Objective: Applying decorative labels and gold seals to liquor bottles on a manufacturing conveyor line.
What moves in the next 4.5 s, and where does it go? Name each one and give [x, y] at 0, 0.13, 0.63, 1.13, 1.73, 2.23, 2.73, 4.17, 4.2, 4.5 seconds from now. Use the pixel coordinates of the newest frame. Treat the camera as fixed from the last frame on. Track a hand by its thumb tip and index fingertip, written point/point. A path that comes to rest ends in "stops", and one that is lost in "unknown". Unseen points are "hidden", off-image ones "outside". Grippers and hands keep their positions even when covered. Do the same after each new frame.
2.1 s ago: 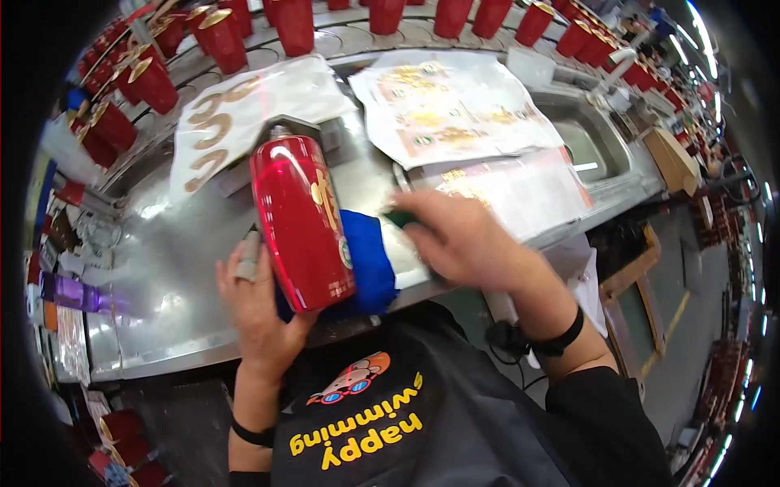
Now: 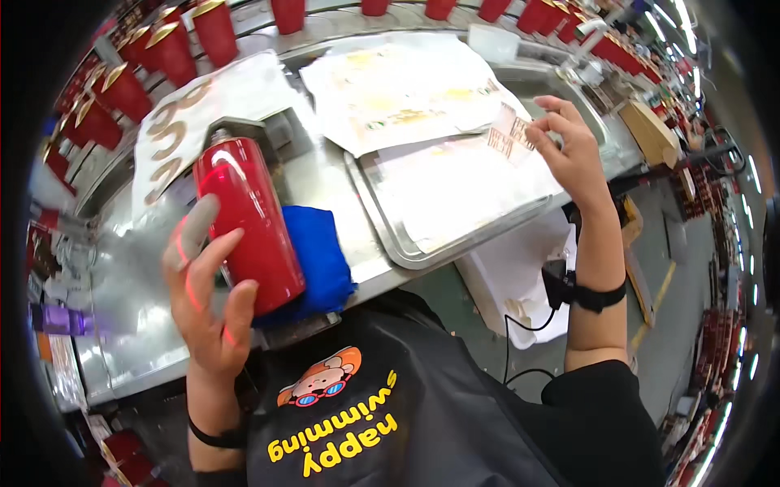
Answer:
red bottle with gold shoulder: [247, 225] [247, 225] [247, 225] [247, 225] [247, 225] [328, 235] [330, 238] [333, 237] [329, 238] [285, 233]
clear decal with square gold lettering: [503, 139] [465, 151] [433, 225] [413, 190] [478, 118] [449, 116] [426, 115] [398, 167] [392, 169] [278, 206]
clear decal with square gold lettering: [520, 129] [484, 142] [431, 180] [451, 176] hidden hidden [480, 193] stops
left hand: [254, 281]/[232, 230] [305, 235]/[300, 173] [408, 179]/[398, 171] [351, 148]/[362, 149] [396, 199]/[404, 192] [340, 331]/[280, 269] [362, 317]/[285, 246] [369, 330]/[291, 246] [367, 331]/[289, 245] [349, 337]/[239, 229]
right hand: [530, 131]/[535, 130] [499, 146]/[504, 144] [465, 181]/[470, 177] [487, 173]/[492, 164] [490, 125]/[494, 141] [470, 102]/[471, 102] [454, 114]/[459, 107] [439, 148]/[452, 131] [433, 151]/[447, 133] [292, 183]/[304, 159]

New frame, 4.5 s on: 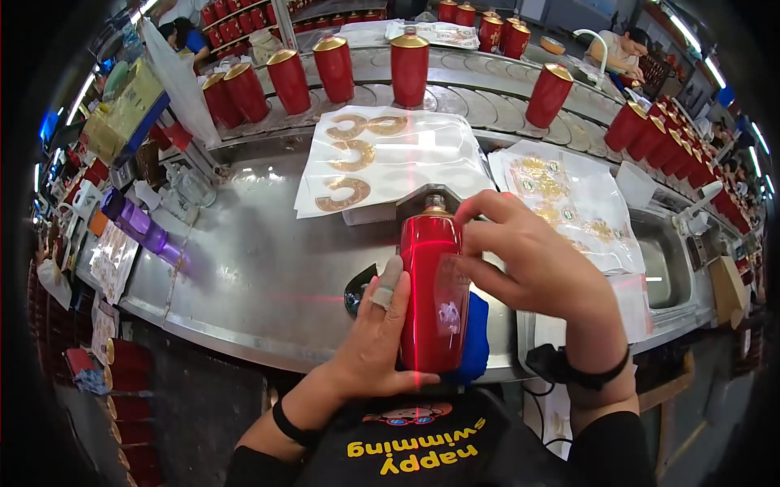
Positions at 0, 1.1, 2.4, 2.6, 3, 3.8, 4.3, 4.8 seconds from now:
red bottle with gold shoulder: [434, 290] [364, 254] [337, 240] [337, 242] [334, 240] [326, 236] stops
clear decal with square gold lettering: [452, 278] [365, 232] [336, 219] [336, 219] [332, 217] [322, 211] stops
left hand: [439, 376]/[403, 271] [373, 240]/[354, 202] [338, 218]/[333, 197] [334, 219]/[334, 199] [326, 218]/[330, 199] [312, 274]/[308, 223] [313, 302]/[303, 232] [320, 243]/[312, 211]
right hand: [467, 268]/[481, 258] [387, 264]/[383, 226] [353, 251]/[351, 215] [352, 253]/[351, 216] [350, 252]/[347, 214] [348, 252]/[360, 212] [347, 252]/[357, 212] [372, 229]/[380, 212]

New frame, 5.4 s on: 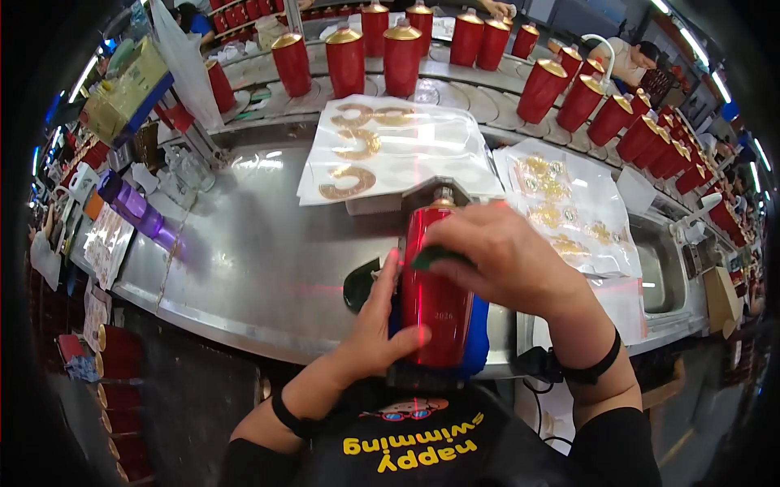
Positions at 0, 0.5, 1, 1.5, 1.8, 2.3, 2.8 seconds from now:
red bottle with gold shoulder: [438, 287] [416, 280] [396, 271] [386, 264] [387, 269] [387, 269] [382, 281]
dark green scraper: [439, 257] [415, 247] [444, 202] [420, 329] [468, 284] [393, 205] hidden
clear decal with square gold lettering: hidden hidden [395, 238] [389, 232] [388, 233] [388, 233] [383, 262]
left hand: [425, 321]/[393, 254] [412, 363]/[381, 267] [386, 349]/[357, 261] [363, 341]/[341, 241] [394, 307]/[421, 247] [341, 257]/[354, 233] [393, 207]/[397, 215]
right hand: [444, 267]/[445, 247] [410, 256]/[410, 238] [428, 216]/[435, 205] [413, 335]/[409, 319] [460, 291]/[467, 278] [390, 215]/[401, 201] [454, 47]/[460, 43]

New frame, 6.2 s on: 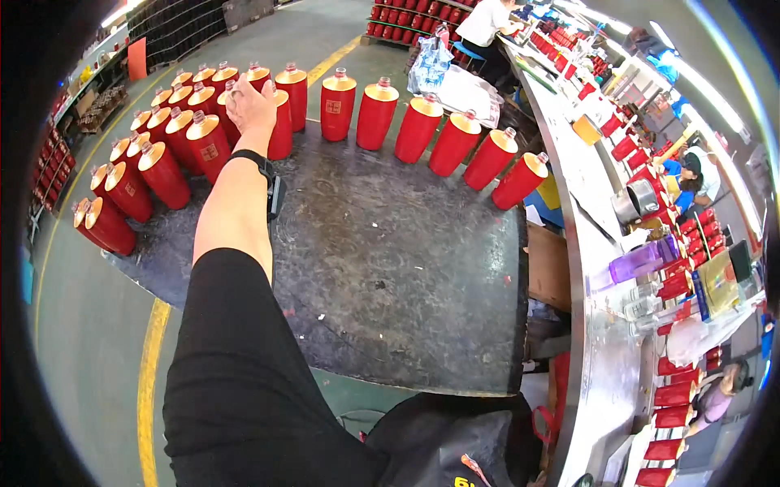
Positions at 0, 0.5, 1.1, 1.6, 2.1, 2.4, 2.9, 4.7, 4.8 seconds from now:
red bottle with gold shoulder: [277, 124] [332, 115] hidden hidden hidden hidden hidden hidden hidden
red bottle with gold shoulder: hidden hidden outside outside [639, 470] [631, 464] [629, 485] outside outside
gold ring-shaped decal: outside outside outside outside outside outside outside [624, 477] [622, 481]
left hand: [269, 83]/[240, 77] [369, 78]/[341, 64] [645, 414]/[670, 383] outside [656, 438]/[658, 415] [650, 415]/[646, 430] [654, 438]/[648, 451] outside outside

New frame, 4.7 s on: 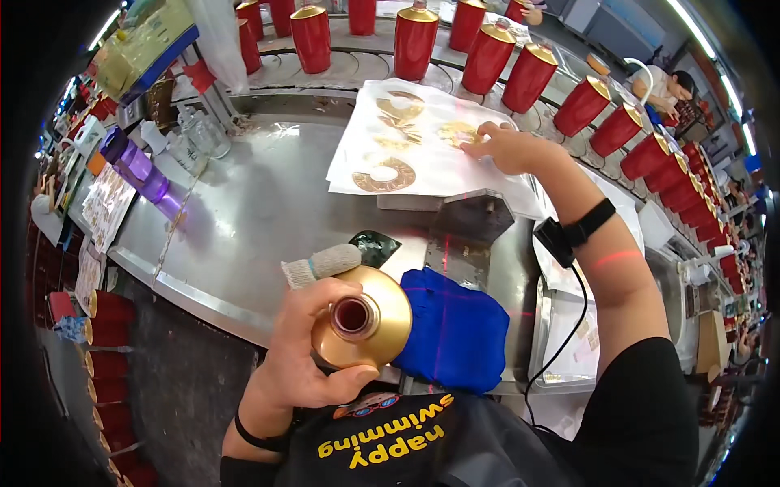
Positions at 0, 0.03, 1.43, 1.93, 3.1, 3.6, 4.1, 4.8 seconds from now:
red bottle with gold shoulder: [362, 324] [362, 322] [329, 372] stops
dark green scraper: hidden hidden hidden [464, 209] [438, 214] [436, 258] [431, 261] [416, 254]
gold ring-shaped decal: [457, 134] [464, 138] [416, 210] [386, 210] [368, 203] [372, 194] [389, 200] [369, 185]
left hand: [375, 372]/[348, 289] [375, 372]/[347, 288] [366, 209]/[370, 169] [341, 217]/[346, 223] [336, 205]/[341, 176] [337, 212]/[327, 172] [327, 233]/[346, 219] [342, 247]/[336, 225]
right hand: [503, 156]/[464, 148] [511, 160]/[472, 154] [453, 222]/[458, 213] [424, 227]/[426, 223] [397, 238]/[391, 204] [404, 199]/[376, 198] [397, 209]/[376, 186] [388, 182]/[364, 177]

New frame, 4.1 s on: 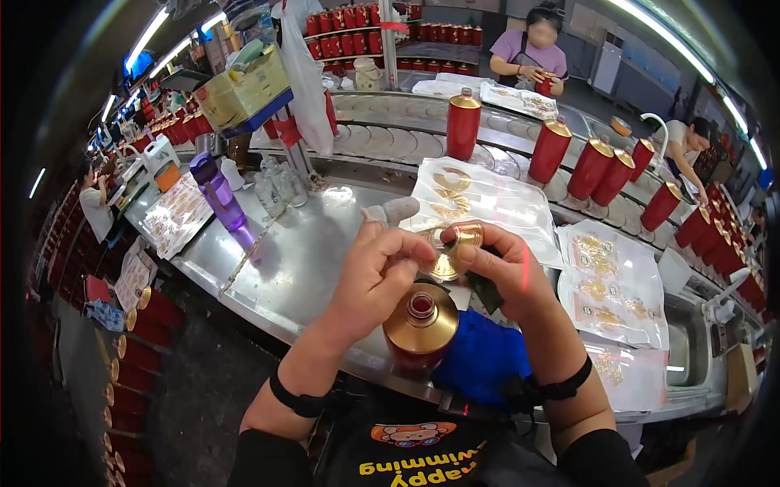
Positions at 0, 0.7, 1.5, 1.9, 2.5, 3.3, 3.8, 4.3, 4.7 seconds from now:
red bottle with gold shoulder: [419, 328] [419, 328] [419, 328] [419, 328] [419, 328] [419, 328] [356, 278] stops
dark green scraper: [484, 291] [475, 284] [495, 279] [515, 267] [464, 245] [437, 310] [435, 306] [433, 281] [431, 285]
gold ring-shaped decal: [453, 250] [441, 236] [452, 251] [471, 261] [414, 276] [397, 281] [390, 282] stops
left hand: [410, 267]/[425, 257] [423, 275]/[422, 258] [387, 218]/[393, 217] [413, 228]/[412, 229] [349, 230]/[363, 226] [371, 276]/[371, 271] [376, 294]/[373, 253] stops
right hand: [463, 251]/[446, 238] [458, 231]/[439, 229] [468, 284]/[460, 271] [488, 224]/[465, 247] [418, 258]/[424, 253] [418, 274]/[428, 286] [423, 264]/[422, 277] [404, 285]/[411, 264] [402, 297]/[410, 264]

